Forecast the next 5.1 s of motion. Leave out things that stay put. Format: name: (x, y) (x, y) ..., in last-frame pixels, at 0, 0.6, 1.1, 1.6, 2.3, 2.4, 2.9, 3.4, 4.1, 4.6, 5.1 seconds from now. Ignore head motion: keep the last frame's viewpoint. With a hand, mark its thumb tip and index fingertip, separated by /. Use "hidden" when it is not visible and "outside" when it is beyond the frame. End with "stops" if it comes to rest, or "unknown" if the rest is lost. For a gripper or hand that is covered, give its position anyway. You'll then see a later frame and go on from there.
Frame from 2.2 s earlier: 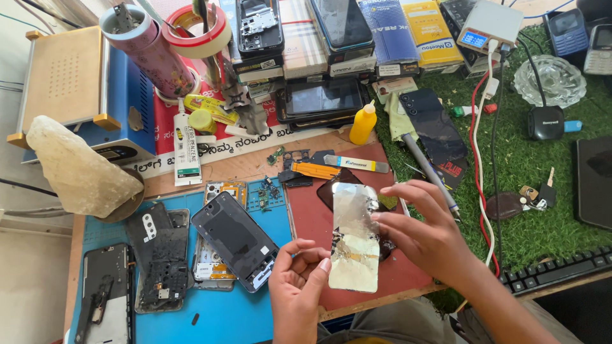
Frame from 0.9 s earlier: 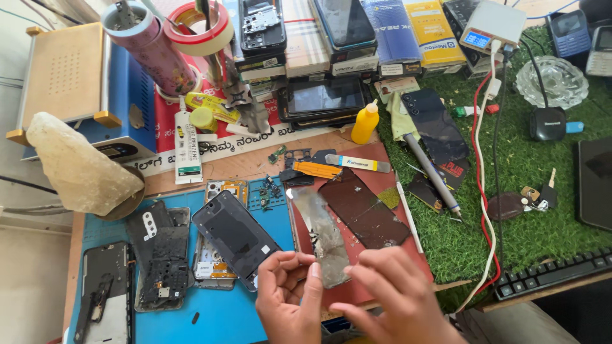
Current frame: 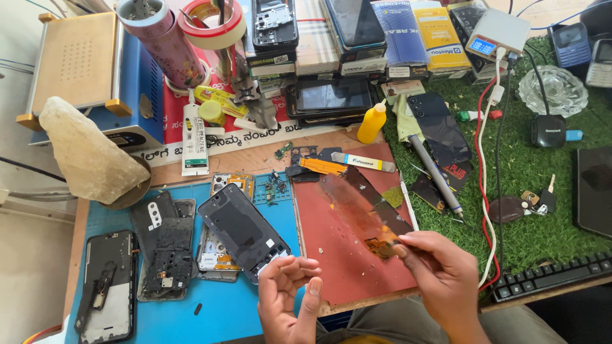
silver and copper phone display panel: (361, 218) (352, 239) (363, 229) (321, 249) (289, 276) (294, 279) (295, 294) (297, 296) (297, 293) (296, 290) (293, 294)
cracked tinted phone screen glass: (371, 208) (371, 208) (371, 208) (371, 208) (371, 208) (371, 208) (371, 208) (362, 212) (362, 216) (363, 223) (364, 225)
left hand: (316, 281)/(295, 258) (303, 251)/(323, 231) (327, 260)/(328, 231) (264, 268)/(317, 221) (239, 320)/(264, 245) (239, 321)/(268, 246) (233, 334)/(267, 257) (237, 337)/(265, 261) (239, 333)/(272, 257) (235, 327)/(272, 255) (233, 332)/(270, 256)
right hand: (401, 252)/(404, 241) (410, 264)/(404, 254) (404, 274)/(410, 261) (361, 305)/(372, 282) (360, 243)/(382, 191) (359, 243)/(382, 193) (354, 248)/(382, 201) (335, 218)/(373, 180) (333, 209)/(362, 190) (350, 204)/(352, 203) (357, 208)/(354, 202)

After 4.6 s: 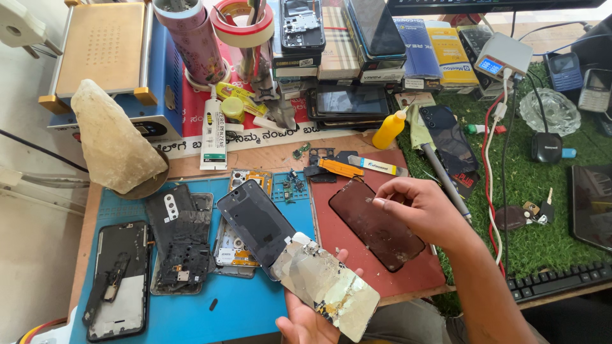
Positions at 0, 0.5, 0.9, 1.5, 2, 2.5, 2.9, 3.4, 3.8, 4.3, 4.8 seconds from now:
silver and copper phone display panel: (325, 285) (323, 287) (321, 288) (318, 287) (323, 285) (330, 279) (333, 277) (336, 275) (356, 278) (363, 279) (351, 281)
cracked tinted phone screen glass: (376, 226) (378, 228) (397, 213) (420, 187) (438, 199) (455, 201) (478, 198) (452, 216) (388, 268) (366, 277) (355, 281)
left hand: (271, 318)/(296, 251) (270, 322)/(295, 252) (265, 322)/(296, 253) (267, 320)/(293, 253) (277, 312)/(299, 249) (288, 305)/(309, 239) (293, 301)/(312, 238) (301, 294)/(321, 234) (309, 275)/(351, 234) (327, 263)/(357, 237) (348, 273)/(341, 237)
right hand: (378, 204)/(379, 203) (387, 207)/(383, 202) (401, 203)/(407, 185) (436, 202)/(464, 200) (458, 213)/(485, 213) (471, 211)/(502, 217) (482, 217)/(514, 228) (469, 223)/(494, 231) (428, 253)/(444, 234) (400, 260)/(409, 243) (385, 266)/(394, 243)

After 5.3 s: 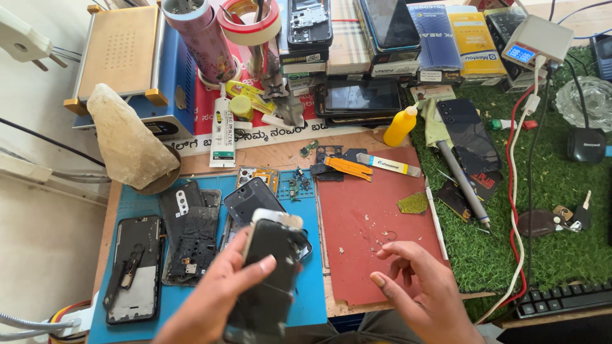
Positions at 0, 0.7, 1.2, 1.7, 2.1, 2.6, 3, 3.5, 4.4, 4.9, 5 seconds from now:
silver and copper phone display panel: (264, 271) (247, 223) (249, 215) (244, 216) stops
cracked tinted phone screen glass: (264, 281) (250, 232) (263, 233) (256, 233) stops
slim silver craft knife: (436, 221) (434, 210) (436, 206) (435, 209) (471, 237) (492, 250) (478, 240) (465, 220) (463, 229) stops
small yellow-green scraper piece: (413, 204) (413, 204) (413, 204) (413, 204) (419, 201) (412, 193) (406, 187) (398, 189) (383, 230) (426, 182) (403, 177)
left hand: (269, 262)/(277, 231) (262, 215)/(255, 186) (263, 205)/(244, 175) (327, 228)/(310, 194) (423, 224)/(418, 209) (427, 211)/(423, 205) (405, 182)/(417, 172) (405, 185)/(405, 182) (332, 188)/(394, 167) (363, 288)/(344, 254) (351, 295)/(335, 270)
right hand: (378, 278)/(383, 252) (438, 242)/(444, 232) (427, 217)/(431, 203) (433, 218)/(441, 210) (472, 239)/(484, 226) (493, 254)/(504, 241) (483, 258)/(489, 247) (462, 230)/(472, 224) (400, 234)/(406, 224) (434, 188)/(437, 163) (417, 179)/(417, 169)

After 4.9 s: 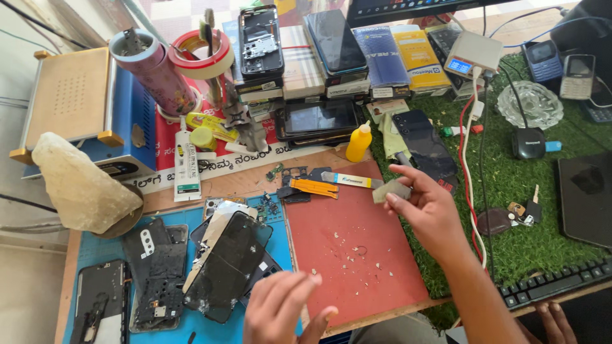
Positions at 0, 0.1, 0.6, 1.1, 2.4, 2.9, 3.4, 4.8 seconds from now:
small yellow-green scraper piece: (391, 192) (370, 189) (346, 185) (343, 187) (347, 236) (359, 191) (352, 215) hidden
left hand: (334, 310)/(313, 277) (325, 317)/(308, 294) (324, 327)/(299, 298) (324, 333)/(298, 296) (322, 327)/(296, 293) stops
right hand: (393, 200)/(393, 176) (378, 193)/(376, 183) (352, 191)/(345, 181) (360, 195)/(345, 186) (366, 249)/(349, 233) (363, 193)/(355, 185) (372, 219)/(357, 213) (367, 226)/(363, 219)

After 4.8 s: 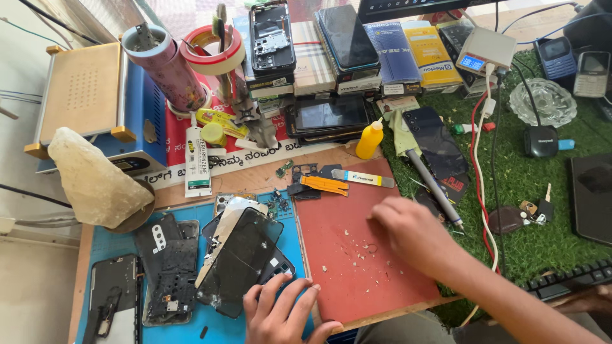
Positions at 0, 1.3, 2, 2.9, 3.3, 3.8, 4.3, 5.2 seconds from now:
small yellow-green scraper piece: hidden hidden hidden hidden hidden hidden (269, 332) (283, 343)
left hand: (338, 324)/(310, 291) (335, 320)/(309, 289) (333, 322)/(309, 291) (336, 325)/(297, 301) (273, 335)/(242, 328) (247, 341)/(241, 342) outside outside/(241, 332)
right hand: (381, 224)/(377, 217) (323, 219)/(309, 209) (323, 237)/(297, 230) (316, 265)/(295, 254) (327, 284)/(302, 280) (308, 337)/(288, 325) outside/(276, 331) outside/(287, 343)

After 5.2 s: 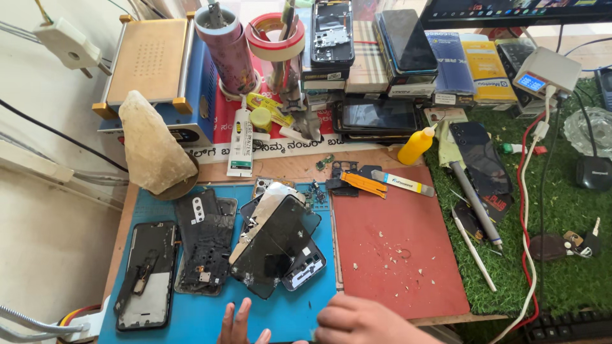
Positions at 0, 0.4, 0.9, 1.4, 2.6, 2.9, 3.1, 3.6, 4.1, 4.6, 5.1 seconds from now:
small yellow-green scraper piece: (315, 333) (327, 334) (380, 299) (402, 255) (371, 214) (364, 204) (364, 209) (364, 217) (376, 210) (387, 219) (402, 204)
left hand: (305, 340)/(271, 315) (285, 312)/(283, 301) (307, 332)/(287, 296) outside/(325, 324) (357, 343)/(344, 317) (357, 343)/(344, 318) (358, 341)/(344, 316) (358, 340)/(344, 317) stops
right hand: outside/(319, 334) (338, 343)/(335, 328) (394, 305)/(388, 291) (420, 265)/(413, 252) (390, 244)/(375, 231) (375, 207)/(364, 200) (374, 212)/(361, 205) (380, 221)/(360, 214) (388, 213)/(374, 207) (401, 223)/(386, 214) (404, 205)/(400, 194)

